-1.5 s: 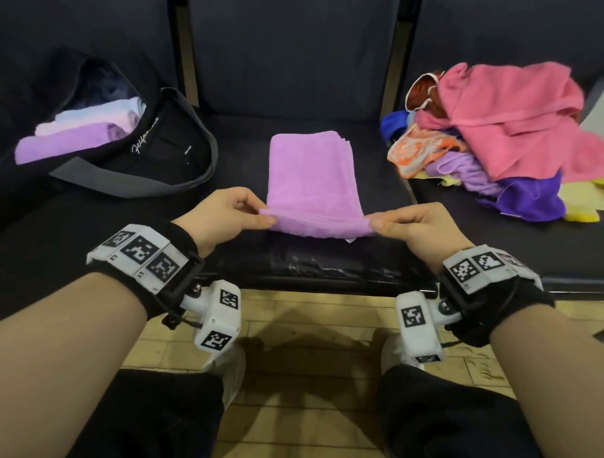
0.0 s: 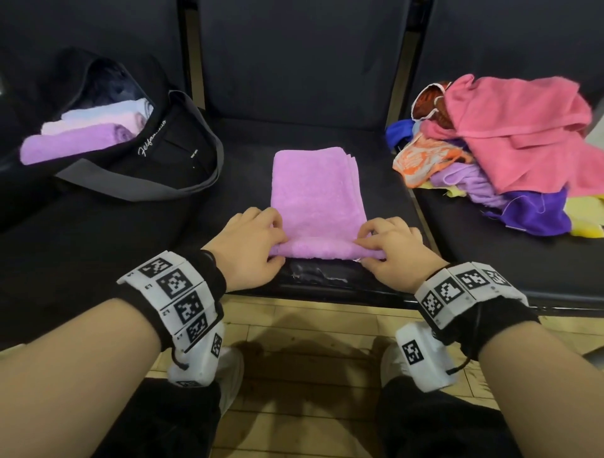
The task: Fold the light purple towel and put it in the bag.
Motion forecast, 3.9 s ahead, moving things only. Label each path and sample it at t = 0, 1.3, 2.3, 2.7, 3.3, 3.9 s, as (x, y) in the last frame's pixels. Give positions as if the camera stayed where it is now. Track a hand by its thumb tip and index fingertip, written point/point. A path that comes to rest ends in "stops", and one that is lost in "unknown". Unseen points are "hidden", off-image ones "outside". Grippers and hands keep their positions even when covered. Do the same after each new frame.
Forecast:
light purple towel: (318, 206) (319, 222) (322, 234) (326, 232) (324, 247) (322, 235)
left hand: (289, 255)/(287, 248) (298, 267)/(283, 250) (298, 221)/(285, 226) (294, 245)/(290, 237) (285, 223)/(273, 229) (295, 219)/(281, 212)
right hand: (360, 252)/(347, 242) (347, 252)/(360, 247) (368, 229)/(368, 230) (353, 257)/(353, 238) (368, 219)/(384, 222) (354, 233)/(371, 222)

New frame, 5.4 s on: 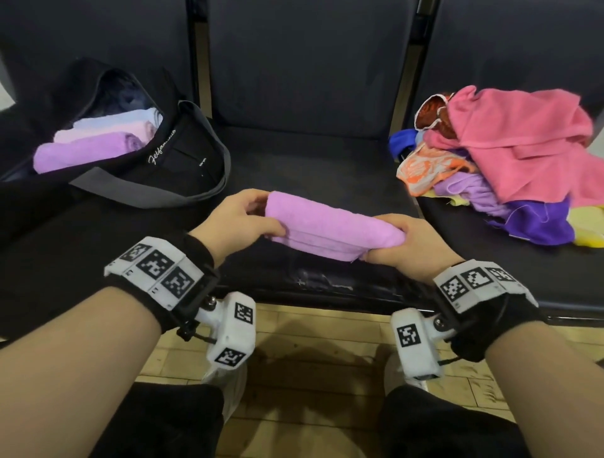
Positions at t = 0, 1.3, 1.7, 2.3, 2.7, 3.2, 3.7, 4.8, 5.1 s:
light purple towel: (328, 228) outside outside outside (17, 133) (60, 162) (40, 163) (63, 165) (63, 165)
left hand: (284, 235)/(281, 201) outside outside outside outside (43, 168)/(37, 157) (37, 153)/(29, 151) (14, 73)/(30, 93) (51, 2)/(73, 38)
right hand: (363, 260)/(359, 227) (57, 16)/outside (60, 30)/outside (46, 86)/(61, 70) (83, 151)/(86, 143) (103, 176)/(116, 155) (98, 171)/(115, 164) (54, 80)/(76, 90) (93, 36)/(160, 74)

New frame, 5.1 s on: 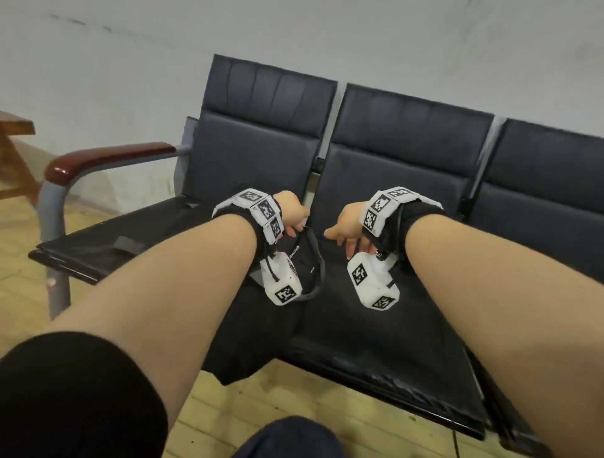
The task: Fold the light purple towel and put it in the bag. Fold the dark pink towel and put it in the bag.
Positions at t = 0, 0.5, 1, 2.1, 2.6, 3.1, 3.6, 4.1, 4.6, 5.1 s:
dark pink towel: (490, 265) (490, 265) (541, 292) (518, 279) (452, 312) (501, 321) (510, 316) (494, 310) (490, 319) (407, 325)
left hand: (308, 211)/(306, 222) (461, 238)/(447, 246) (519, 272)/(510, 260) (503, 219)/(500, 219) (404, 259)/(401, 253) (409, 346)/(385, 313) (388, 295)/(395, 304) (343, 267)/(347, 274) (420, 328)/(410, 294) (392, 291)/(397, 289)
right hand: (328, 233)/(343, 246) (512, 293)/(523, 301) (565, 324)/(571, 316) (565, 227)/(552, 235) (465, 263)/(458, 265) (408, 299)/(409, 308) (402, 342)/(400, 315) (463, 323)/(463, 317) (416, 307)/(409, 301) (431, 339)/(426, 330)

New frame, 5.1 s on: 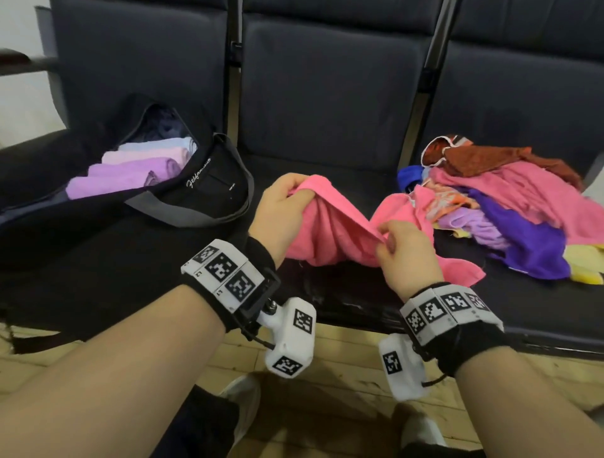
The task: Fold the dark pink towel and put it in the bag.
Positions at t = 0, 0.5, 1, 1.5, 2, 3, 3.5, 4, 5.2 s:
dark pink towel: (354, 231) (367, 238) (375, 255) (365, 243) (352, 260) (372, 261) (371, 265) (381, 263) (361, 235)
left hand: (317, 185)/(325, 182) (312, 208)/(291, 180) (331, 224)/(343, 224) (300, 213)/(301, 219) (346, 208)/(335, 186) (374, 215)/(387, 214) (375, 229)/(369, 202) (375, 240)/(379, 207) (255, 207)/(252, 209)
right hand: (382, 242)/(376, 232) (424, 234)/(422, 231) (403, 235)/(389, 229) (429, 212)/(428, 203) (367, 229)/(363, 232) (375, 220)/(382, 216) (375, 223)/(372, 205) (387, 218)/(382, 201) (501, 184)/(506, 186)

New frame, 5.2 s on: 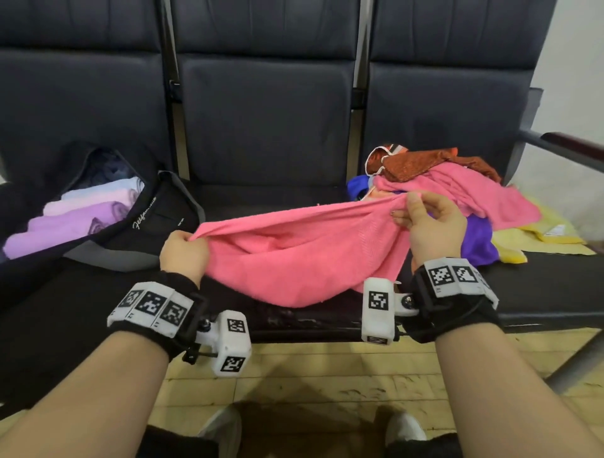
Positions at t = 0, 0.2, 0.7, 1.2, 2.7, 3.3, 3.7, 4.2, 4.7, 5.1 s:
dark pink towel: (304, 253) (310, 255) (307, 266) (299, 262) (283, 118) (291, 236) (294, 238) (292, 274) (285, 286) (291, 287)
left hand: (202, 240)/(201, 242) (210, 255)/(217, 261) (192, 249)/(207, 239) (180, 241)/(193, 239) outside (186, 210)/(183, 212) (177, 196)/(176, 199) (242, 217)/(241, 231) (282, 236)/(284, 240) (291, 246)/(302, 243)
right hand: (414, 192)/(416, 194) (415, 195)/(415, 199) (409, 204)/(409, 210) (413, 213)/(405, 219) outside (401, 200)/(400, 207) (410, 196)/(412, 198) (335, 211)/(334, 224) (284, 244)/(283, 256) (296, 239)/(296, 256)

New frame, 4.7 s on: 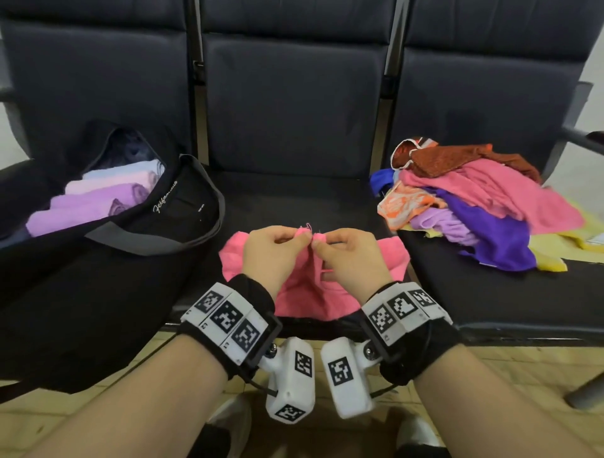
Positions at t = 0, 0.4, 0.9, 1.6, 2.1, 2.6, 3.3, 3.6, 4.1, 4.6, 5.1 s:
dark pink towel: (310, 281) (316, 283) (319, 283) (323, 283) (338, 210) (343, 254) (329, 252) (320, 201) (332, 263) (324, 60) (302, 248)
left hand: (310, 228)/(310, 232) (319, 240)/(330, 238) (326, 237)/(342, 236) (307, 265)/(321, 234) (337, 234)/(308, 246) (311, 241)/(317, 208) (287, 187)/(266, 204) (272, 93)/(245, 108) outside outside (263, 290)/(256, 284)
right hand: (310, 237)/(310, 250) (323, 232)/(322, 251) (323, 235)/(323, 258) (328, 241)/(327, 240) (357, 157)/(348, 155) (378, 179)/(371, 175) (391, 178)/(381, 177) (419, 105)/(406, 109) outside outside (349, 273)/(355, 281)

